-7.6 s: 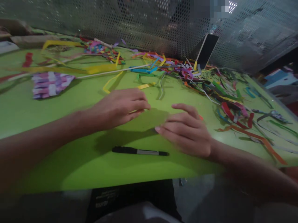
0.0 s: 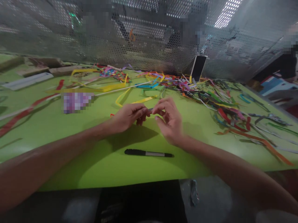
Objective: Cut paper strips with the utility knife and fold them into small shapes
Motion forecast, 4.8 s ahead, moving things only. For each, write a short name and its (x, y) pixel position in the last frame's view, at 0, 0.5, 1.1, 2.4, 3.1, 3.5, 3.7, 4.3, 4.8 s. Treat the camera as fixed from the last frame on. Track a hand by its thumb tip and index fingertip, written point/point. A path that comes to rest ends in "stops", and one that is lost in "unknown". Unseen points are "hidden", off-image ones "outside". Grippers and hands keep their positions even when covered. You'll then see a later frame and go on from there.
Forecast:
left hand: (148, 110)/(144, 118) (147, 111)/(144, 118) (144, 111)/(141, 116) (147, 109)/(144, 116) (147, 110)/(148, 117) (147, 111)/(147, 118) (148, 111)/(147, 118) (152, 113)/(150, 118) (152, 117)/(151, 121)
right hand: (156, 116)/(154, 116) (155, 117)/(151, 120) (154, 120)/(144, 124) (155, 126)/(143, 129) (154, 129)/(144, 131) (152, 131)/(143, 131) (151, 131)/(143, 132) (155, 131)/(149, 136) (156, 130)/(150, 135)

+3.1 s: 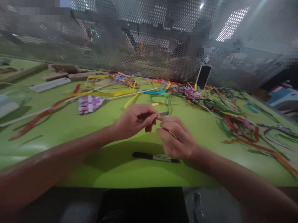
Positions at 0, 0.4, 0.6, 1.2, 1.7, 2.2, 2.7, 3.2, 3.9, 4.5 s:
left hand: (156, 116)/(157, 122) (156, 117)/(156, 123) (157, 116)/(156, 123) (162, 119)/(159, 123) (163, 122)/(161, 126) (158, 122)/(159, 127) (160, 125)/(159, 129) (163, 126)/(160, 126) (179, 163)/(184, 168) (170, 135)/(164, 141)
right hand: (163, 134)/(153, 135) (161, 136)/(153, 135) (160, 136)/(153, 136) (163, 136)/(158, 140) (166, 134)/(160, 139) (163, 136)/(158, 143) (160, 140)/(158, 148) unknown

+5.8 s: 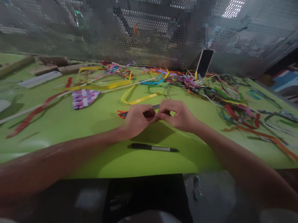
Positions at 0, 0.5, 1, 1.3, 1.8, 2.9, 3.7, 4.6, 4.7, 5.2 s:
left hand: (169, 115)/(152, 120) (158, 111)/(159, 111) (156, 114)/(163, 114) (165, 123)/(165, 126) (168, 123)/(164, 127) (165, 122)/(161, 129) (160, 120)/(156, 129) (158, 121)/(155, 128) (158, 121)/(156, 128) (161, 121)/(159, 126)
right hand: (154, 114)/(162, 118) (186, 110)/(189, 116) outside/(290, 170) (185, 132)/(191, 126) (165, 119)/(169, 111) (159, 118)/(168, 114) (160, 119)/(168, 113) (156, 119)/(167, 115) (156, 119)/(167, 116) (160, 118)/(170, 114)

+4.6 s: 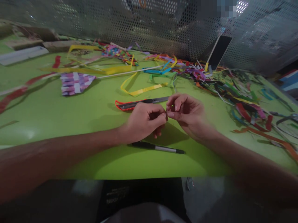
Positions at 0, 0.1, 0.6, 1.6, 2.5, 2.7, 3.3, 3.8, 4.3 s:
left hand: (165, 118)/(162, 126) (164, 117)/(162, 126) (169, 118)/(167, 124) (166, 114)/(165, 121) (169, 110)/(165, 119) (168, 111)/(164, 118) (163, 111)/(162, 117) (173, 116)/(166, 125) (171, 124)/(168, 127)
right hand: (165, 116)/(177, 112) (165, 116)/(177, 113) (172, 116)/(183, 111) (167, 113)/(178, 109) (168, 112)/(179, 107) (168, 113)/(178, 107) (166, 114)/(177, 109) (176, 117)/(178, 102) (174, 118)/(178, 106)

